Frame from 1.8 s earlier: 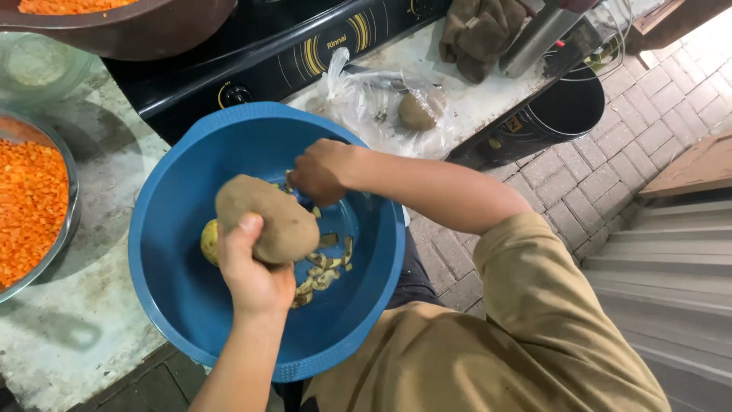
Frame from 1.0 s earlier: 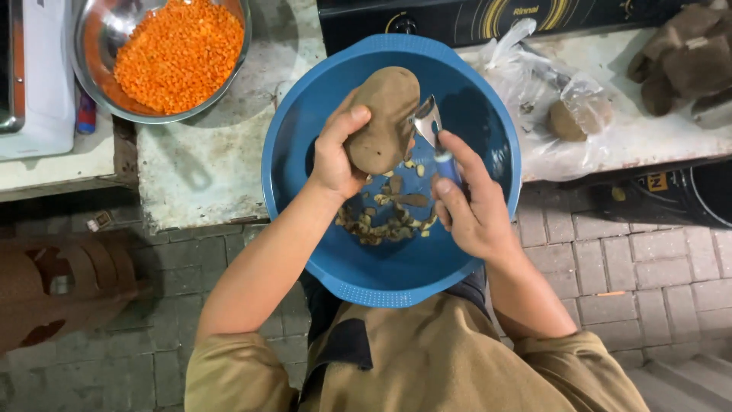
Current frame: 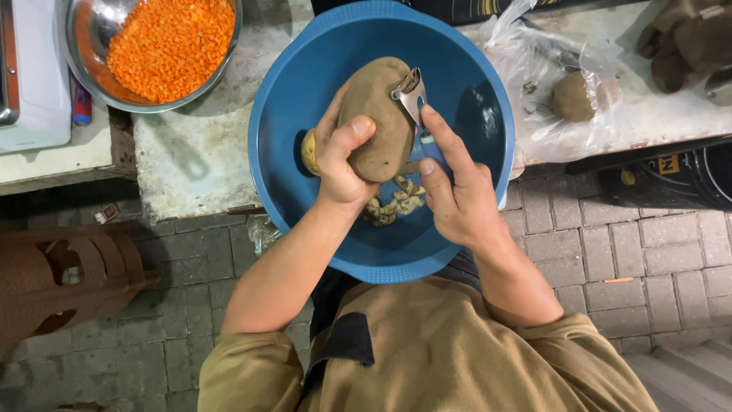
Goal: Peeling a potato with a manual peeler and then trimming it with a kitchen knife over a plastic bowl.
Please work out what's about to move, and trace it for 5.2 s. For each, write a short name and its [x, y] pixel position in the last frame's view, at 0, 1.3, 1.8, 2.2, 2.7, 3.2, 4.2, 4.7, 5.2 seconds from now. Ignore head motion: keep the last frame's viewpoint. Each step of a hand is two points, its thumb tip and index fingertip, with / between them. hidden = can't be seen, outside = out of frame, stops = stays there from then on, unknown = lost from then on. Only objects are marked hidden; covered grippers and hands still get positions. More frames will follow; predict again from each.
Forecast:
large potato: [379, 119] [357, 105] [340, 95] [324, 87] [353, 96] [357, 107] [334, 100] [321, 94] [319, 82]
metal peeler with blue handle: [420, 124] [402, 141] [389, 151] [377, 169] [434, 110] [410, 94] [390, 126] [382, 138] [424, 149]
left hand: [366, 120]/[376, 75] [336, 108]/[356, 74] [312, 97]/[342, 73] [291, 91]/[342, 69] [331, 117]/[360, 65] [339, 133]/[361, 83] [317, 128]/[333, 86] [311, 112]/[307, 84] [298, 97]/[319, 73]
right hand: [429, 161]/[430, 112] [410, 181]/[412, 135] [400, 195]/[399, 149] [388, 208]/[386, 160] [444, 150]/[442, 100] [422, 148]/[419, 94] [403, 175]/[398, 124] [397, 183]/[385, 134] [435, 186]/[419, 139]

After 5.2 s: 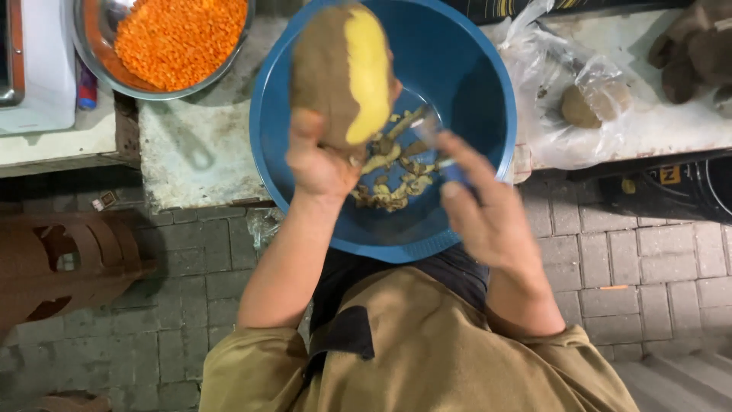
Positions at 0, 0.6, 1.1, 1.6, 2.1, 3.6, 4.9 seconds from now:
large potato: [342, 76] [371, 122] [368, 126] [359, 115] [359, 109] [322, 56] [314, 64]
metal peeler with blue handle: [439, 149] [436, 116] [425, 136] [420, 145] [421, 158] [432, 112] [387, 107]
left hand: [320, 90]/[342, 66] [347, 136]/[356, 110] [340, 134]/[357, 117] [327, 124]/[340, 102] [327, 113]/[342, 99] [282, 79]/[315, 47] [256, 58]/[285, 42]
right hand: [449, 187]/[435, 139] [449, 165]/[442, 112] [437, 178]/[431, 126] [428, 189]/[423, 136] [428, 204]/[426, 155] [445, 157]/[433, 104] [403, 159]/[394, 106]

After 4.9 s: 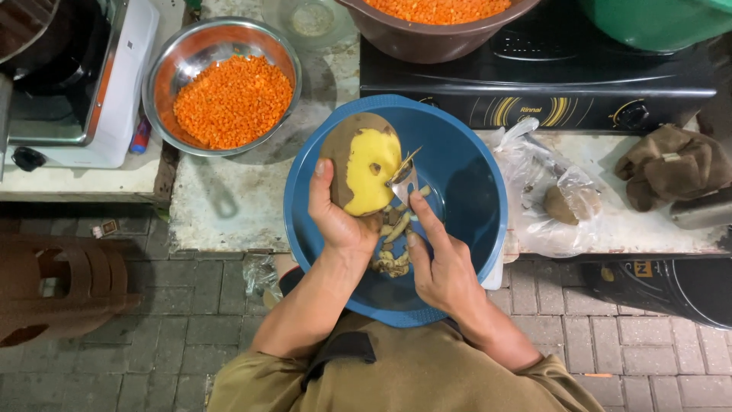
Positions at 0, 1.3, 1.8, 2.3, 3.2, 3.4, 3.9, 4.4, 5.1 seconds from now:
large potato: [360, 164] [372, 180] [337, 160] [372, 169] [370, 180] [369, 177] [344, 157] [370, 169] [379, 192]
metal peeler with blue handle: [409, 198] [411, 176] [387, 211] [421, 215] [411, 196] [410, 202] [387, 224] [416, 214] [414, 201]
left hand: [319, 155]/[340, 145] [341, 172]/[361, 158] [303, 164]/[326, 142] [337, 152]/[353, 145] [354, 170]/[355, 144] [354, 167]/[353, 142] [309, 152]/[336, 135] [353, 165]/[370, 153] [374, 189]/[369, 145]
right hand: [418, 240]/[416, 199] [426, 217]/[417, 170] [403, 250]/[394, 208] [434, 243]/[425, 208] [422, 234]/[416, 192] [420, 241]/[416, 198] [400, 255]/[390, 219] [430, 248]/[424, 207] [430, 241]/[420, 196]

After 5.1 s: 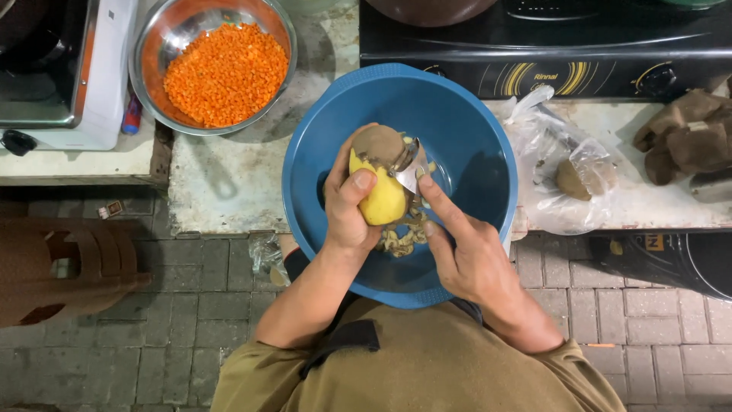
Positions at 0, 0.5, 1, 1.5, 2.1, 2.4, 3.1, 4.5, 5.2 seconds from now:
large potato: [379, 174] [369, 165] [348, 145] [388, 171] [382, 175] [377, 185] [354, 160] [335, 148] [384, 181]
metal peeler with blue handle: [416, 183] [415, 198] [415, 208] [423, 174] [415, 191] [412, 200] [425, 202] [385, 212] [423, 173]
left hand: [372, 172]/[367, 122] [358, 160]/[352, 119] [315, 140]/[345, 114] [392, 181]/[383, 123] [382, 182]/[371, 136] [381, 190]/[367, 145] [322, 171]/[351, 134] [312, 161]/[326, 121] [384, 191]/[386, 151]
right hand: [433, 225]/[423, 179] [432, 238]/[424, 195] [431, 241]/[416, 201] [438, 219]/[429, 170] [430, 227]/[422, 181] [427, 239]/[418, 197] [439, 237]/[427, 195] [400, 244]/[383, 208] [435, 213]/[422, 163]

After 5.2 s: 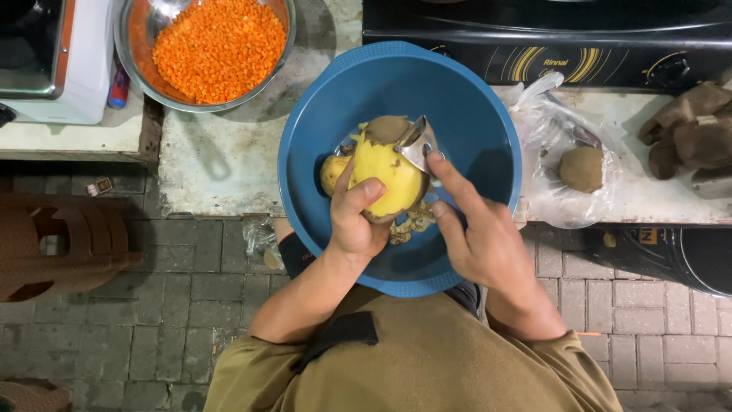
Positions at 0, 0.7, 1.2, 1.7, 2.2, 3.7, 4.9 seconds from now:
large potato: [387, 167] [329, 126] [381, 152] [377, 155] [364, 142] [327, 120] [368, 140]
metal peeler with blue handle: [428, 160] [386, 203] [448, 168] [423, 171] [415, 190] [379, 201] [418, 169]
left hand: [386, 178]/[389, 135] [309, 136]/[323, 97] [384, 174]/[385, 124] [382, 168]/[378, 129] [358, 150]/[359, 119] [293, 125]/[316, 93] [349, 134]/[352, 118]
right hand: [439, 202]/[427, 149] [403, 239]/[384, 198] [461, 207]/[453, 157] [441, 212]/[430, 163] [424, 231]/[417, 182] [400, 236]/[383, 197] [429, 213]/[424, 168]

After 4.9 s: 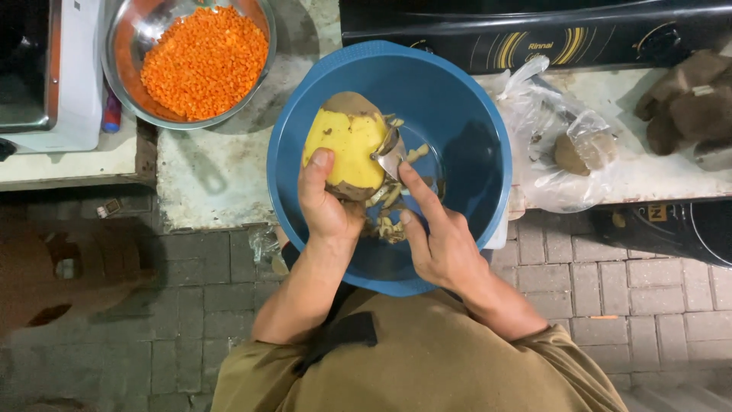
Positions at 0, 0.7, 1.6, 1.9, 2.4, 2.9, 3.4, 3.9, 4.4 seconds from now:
large potato: [345, 145] [318, 132] [350, 156] [359, 151] [365, 148] [375, 150] [348, 121] [337, 139] [331, 137]
metal peeler with blue handle: [398, 171] [386, 210] [402, 169] [410, 174] [410, 178] [416, 186] [382, 204] [411, 178] [372, 192]
left hand: [325, 141]/[329, 124] [274, 135]/[305, 111] [331, 153]/[330, 125] [340, 147]/[337, 117] [337, 137]/[349, 129] [346, 133]/[356, 130] [305, 116]/[332, 104] [292, 146]/[328, 127] [294, 143]/[326, 124]
right hand: [413, 213]/[403, 168] [410, 235]/[392, 195] [415, 210]/[406, 157] [415, 220]/[417, 169] [405, 226]/[417, 176] [404, 235]/[425, 180] [383, 243]/[392, 194] [414, 229]/[422, 174] [380, 232]/[379, 175]

